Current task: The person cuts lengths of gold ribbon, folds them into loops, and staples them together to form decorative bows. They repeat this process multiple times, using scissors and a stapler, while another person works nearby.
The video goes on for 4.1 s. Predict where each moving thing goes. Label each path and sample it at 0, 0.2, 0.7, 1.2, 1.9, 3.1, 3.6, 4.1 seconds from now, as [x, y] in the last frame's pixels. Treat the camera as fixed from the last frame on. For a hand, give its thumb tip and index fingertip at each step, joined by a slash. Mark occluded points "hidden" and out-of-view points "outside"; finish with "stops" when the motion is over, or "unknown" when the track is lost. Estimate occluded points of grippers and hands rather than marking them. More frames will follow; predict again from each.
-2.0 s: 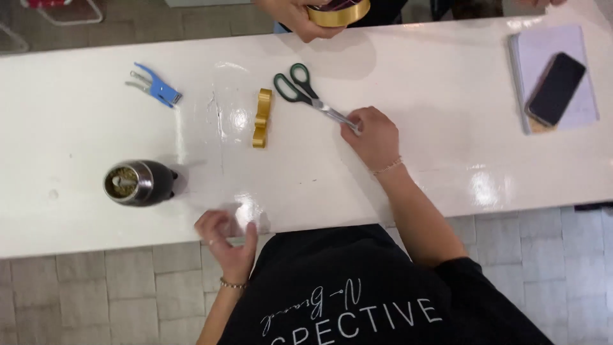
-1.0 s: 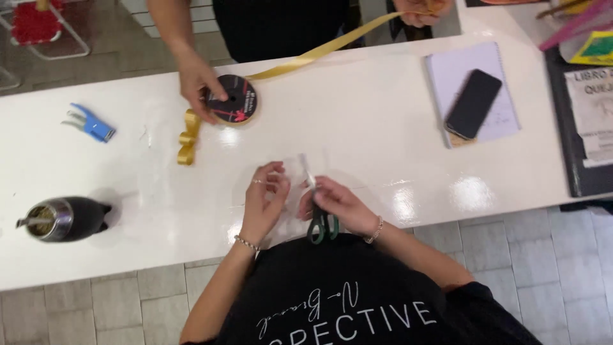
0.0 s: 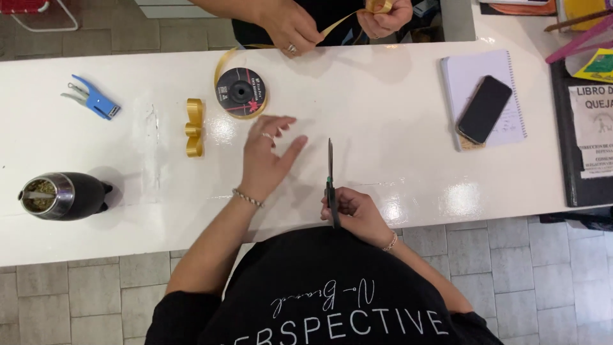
green-handled scissors: [330, 184] [328, 181] [327, 177] [319, 184] [322, 172] [354, 161] [356, 162] [362, 156]
gold ribbon spool with black label: [240, 92] [241, 92] [248, 112] [258, 142] [269, 172] [284, 160] stops
left hand: [304, 138]/[294, 120] [278, 101]/[256, 80] [275, 123]/[263, 96] [284, 152]/[277, 128] [300, 186]/[299, 170] [287, 197]/[291, 189] stops
right hand: [321, 214]/[323, 205] [322, 209]/[323, 205] [323, 207]/[323, 191] [316, 212]/[317, 196] [329, 198]/[334, 175] [361, 187]/[369, 165] [365, 187]/[375, 165] [372, 181]/[384, 159]

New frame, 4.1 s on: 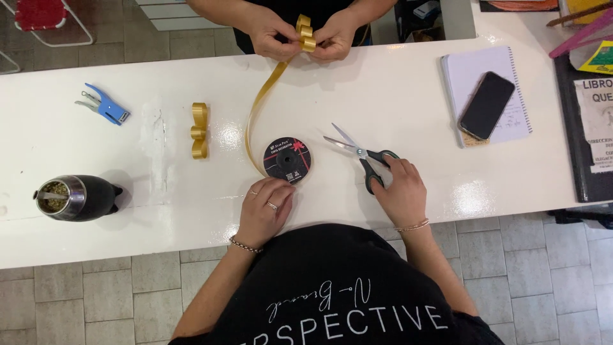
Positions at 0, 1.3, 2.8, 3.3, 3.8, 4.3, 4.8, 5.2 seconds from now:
green-handled scissors: [363, 154] [353, 140] hidden hidden [331, 100] stops
gold ribbon spool with black label: [287, 160] [287, 160] [287, 160] [287, 160] [287, 160] [287, 160] [278, 154] [209, 172]
right hand: [375, 179]/[386, 157] [375, 172]/[383, 165] [394, 251]/[406, 235] [402, 248]/[409, 240] [367, 241]/[374, 221] [356, 203]/[362, 180] [322, 112]/[302, 112] [304, 165]/[304, 162]

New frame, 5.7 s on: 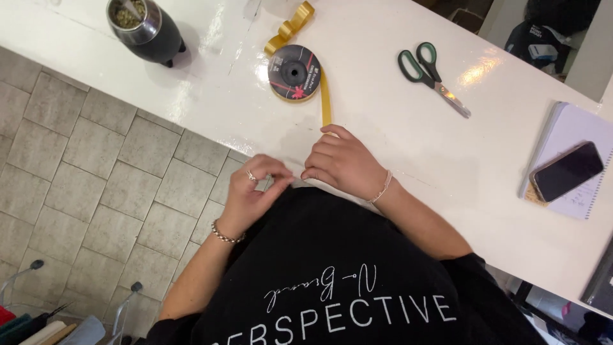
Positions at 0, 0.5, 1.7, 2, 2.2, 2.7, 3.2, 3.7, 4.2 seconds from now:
gold ribbon bow: hidden [286, 207] [259, 171] [256, 156] [267, 156] [256, 143] [267, 116] [277, 110] [285, 123]
left hand: [294, 180]/[291, 173] [271, 226]/[279, 224] [264, 188]/[265, 181] [254, 165]/[256, 165] [269, 163]/[266, 168] [243, 147]/[251, 148] [266, 127]/[259, 123] [277, 120]/[271, 114] [285, 129]/[279, 121]
right hand: [299, 176]/[308, 167] [290, 189]/[282, 177] [254, 156]/[246, 153] [268, 161]/[255, 177] [274, 157]/[264, 174] [267, 159]/[255, 177] [281, 120]/[281, 117] [285, 115]/[290, 102] [292, 124]/[292, 124]

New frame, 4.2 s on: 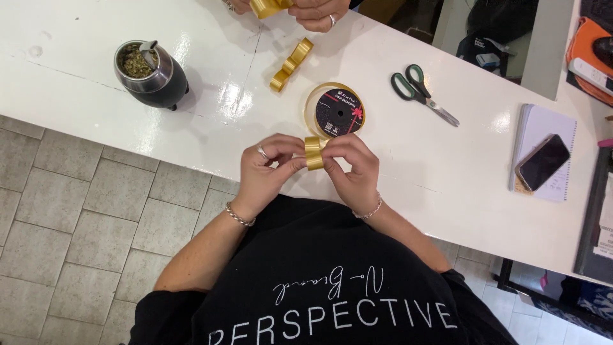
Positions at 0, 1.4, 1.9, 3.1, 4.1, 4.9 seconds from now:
blue stapler: [211, 35] [211, 35] [211, 35] outside [441, 214] [365, 150]
gold ribbon bow: [314, 153] [334, 133] [344, 131] [312, 133] [330, 143] [332, 147]
left hand: [314, 159]/[307, 152] [331, 127]/[333, 122] [340, 130]/[336, 123] [308, 133]/[305, 127] [333, 142]/[330, 139] [335, 146]/[333, 140]
right hand: [321, 154]/[321, 153] [345, 122]/[347, 110] [349, 125]/[349, 120] [267, 11]/outside [469, 163]/[456, 167] [366, 147]/[375, 144]

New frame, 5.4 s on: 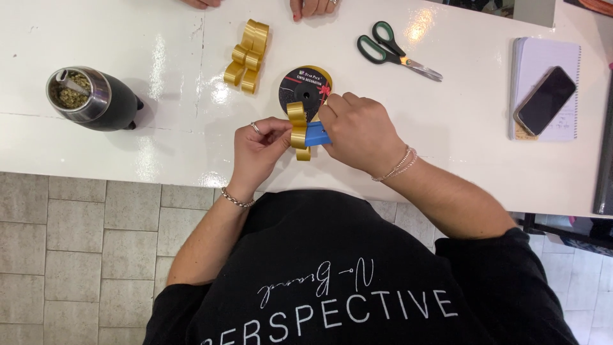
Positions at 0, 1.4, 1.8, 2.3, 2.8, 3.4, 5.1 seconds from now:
green-handled scissors: [401, 58] [401, 58] [401, 58] [404, 63] [415, 66] [319, 159] [347, 122]
blue stapler: [319, 134] [373, 120] [378, 129] stops
gold ribbon bow: [299, 132] [264, 119] [251, 129] [269, 168] [264, 176] [257, 167] hidden
left hand: [298, 131]/[297, 126] [261, 121]/[260, 118] [263, 127]/[249, 119] [267, 163]/[273, 158] [266, 159]/[273, 161] [263, 161]/[260, 160] unknown
right hand: [329, 122]/[333, 121] [364, 127]/[381, 112] [372, 107]/[389, 96] [401, 75]/[384, 62] [415, 96]/[428, 91] [330, 184]/[332, 186] [344, 162]/[347, 156]

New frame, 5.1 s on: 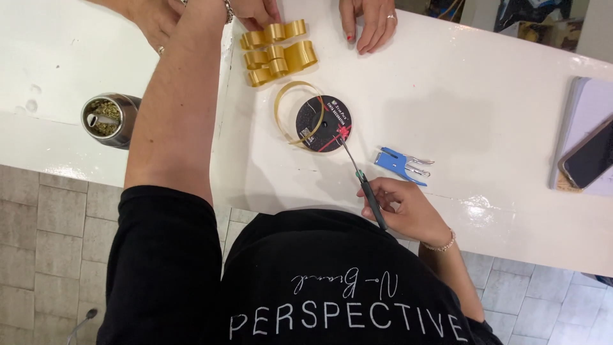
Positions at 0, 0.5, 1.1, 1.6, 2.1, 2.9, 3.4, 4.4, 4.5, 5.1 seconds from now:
green-handled scissors: [362, 178] [350, 178] [404, 158] [435, 107] [430, 124] stops
gold ribbon spool with black label: [324, 124] [324, 124] [324, 124] [324, 124] [320, 129] [336, 144] stops
gold ribbon length: [285, 107] [285, 107] [285, 107] [285, 107] [312, 137] [287, 211] [289, 206] [288, 196] [286, 195] [322, 160]
right hand: [357, 211]/[360, 202] [347, 211]/[351, 202] [402, 186]/[405, 163] [450, 135]/[459, 119] [304, 181]/[317, 134] [281, 215]/[268, 194] [291, 202]/[279, 198] [292, 219]/[291, 229] [290, 222]/[288, 231] [319, 186]/[328, 178]

